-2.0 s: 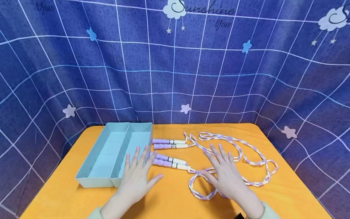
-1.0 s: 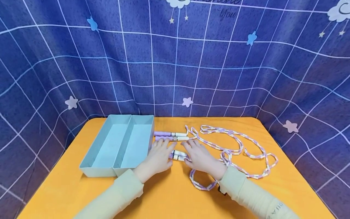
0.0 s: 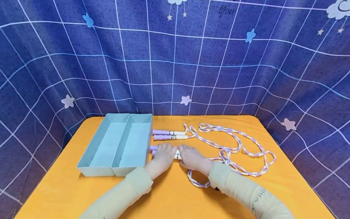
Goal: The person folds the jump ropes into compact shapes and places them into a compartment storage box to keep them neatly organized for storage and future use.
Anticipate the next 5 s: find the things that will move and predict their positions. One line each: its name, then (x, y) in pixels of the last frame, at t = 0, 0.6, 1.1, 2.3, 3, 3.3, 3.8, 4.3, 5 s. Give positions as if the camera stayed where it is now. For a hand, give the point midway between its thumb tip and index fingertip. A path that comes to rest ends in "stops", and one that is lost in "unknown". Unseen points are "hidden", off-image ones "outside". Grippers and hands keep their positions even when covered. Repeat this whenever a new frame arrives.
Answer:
purple and white beaded jump rope: (178, 154) (183, 149) (185, 148) (189, 120) (190, 113) (190, 114) (194, 117) (196, 120) (197, 133)
left hand: (169, 151) (173, 144) (173, 142) (164, 112) (164, 105) (164, 106) (165, 109) (168, 112) (172, 124)
right hand: (177, 156) (184, 151) (188, 149) (193, 151) (182, 154) (190, 145) (200, 135) (207, 124) (208, 116)

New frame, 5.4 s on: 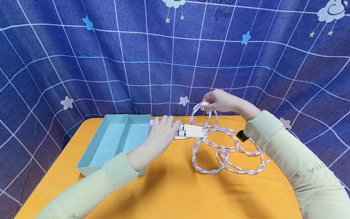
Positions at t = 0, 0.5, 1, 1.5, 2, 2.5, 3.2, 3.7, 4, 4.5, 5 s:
purple and white beaded jump rope: (194, 131) (190, 126) (185, 123) (186, 122) (188, 122) (188, 120) (194, 130) (199, 146) (202, 154) (200, 158) (194, 150)
left hand: (171, 125) (169, 120) (172, 116) (172, 120) (172, 118) (170, 114) (173, 123) (180, 136) (184, 142) (184, 148) (177, 142)
right hand: (200, 109) (192, 111) (186, 128) (185, 140) (187, 148) (189, 152) (196, 137) (197, 120) (201, 109) (202, 96) (201, 92)

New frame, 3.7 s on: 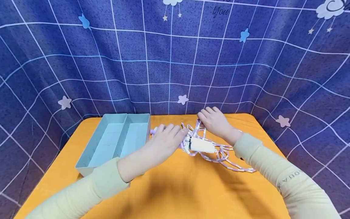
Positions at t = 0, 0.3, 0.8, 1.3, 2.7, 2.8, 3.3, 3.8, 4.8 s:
purple and white beaded jump rope: (198, 145) (200, 153) (199, 157) (193, 149) (181, 115) (179, 114) (176, 109) (177, 106) (182, 105)
left hand: (178, 135) (183, 141) (182, 147) (176, 141) (163, 114) (162, 112) (157, 106) (158, 102) (163, 99)
right hand: (196, 119) (200, 108) (200, 95) (200, 90) (191, 113) (188, 118) (184, 131) (183, 141) (184, 148)

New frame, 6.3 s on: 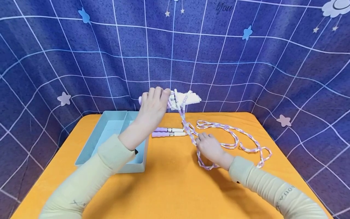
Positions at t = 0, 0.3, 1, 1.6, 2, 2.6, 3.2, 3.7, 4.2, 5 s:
purple and white beaded jump rope: (184, 100) (184, 99) (199, 119) (199, 141) (197, 147) (188, 136) (182, 122) (180, 113) (182, 112) (186, 112)
left hand: (162, 95) (161, 94) (179, 112) (184, 130) (182, 136) (173, 129) (165, 114) (164, 108) (167, 105) (170, 104)
right hand: (195, 143) (200, 135) (209, 110) (205, 102) (206, 95) (202, 92) (198, 107) (188, 130) (182, 142) (183, 145)

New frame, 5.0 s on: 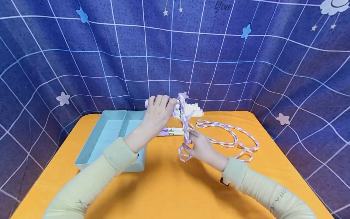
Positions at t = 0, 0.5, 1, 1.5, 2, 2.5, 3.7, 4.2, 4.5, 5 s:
purple and white beaded jump rope: (185, 111) (181, 108) (191, 126) (196, 145) (194, 147) (190, 140) (182, 125) (177, 117) (175, 108) (177, 106)
left hand: (168, 103) (163, 102) (174, 116) (183, 131) (181, 134) (177, 130) (170, 120) (163, 112) (159, 106) (160, 102)

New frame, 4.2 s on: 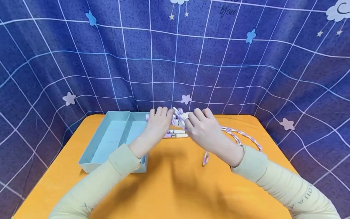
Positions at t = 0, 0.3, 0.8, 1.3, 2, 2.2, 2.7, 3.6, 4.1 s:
purple and white beaded jump rope: (180, 119) (179, 110) (181, 108) (184, 106) (188, 114) (191, 117) (197, 128) (194, 142) (187, 130)
left hand: (167, 113) (163, 107) (164, 104) (165, 101) (172, 106) (174, 109) (182, 118) (180, 131) (173, 123)
right hand: (186, 124) (183, 133) (182, 143) (183, 147) (181, 144) (183, 141) (193, 120) (199, 99) (206, 96)

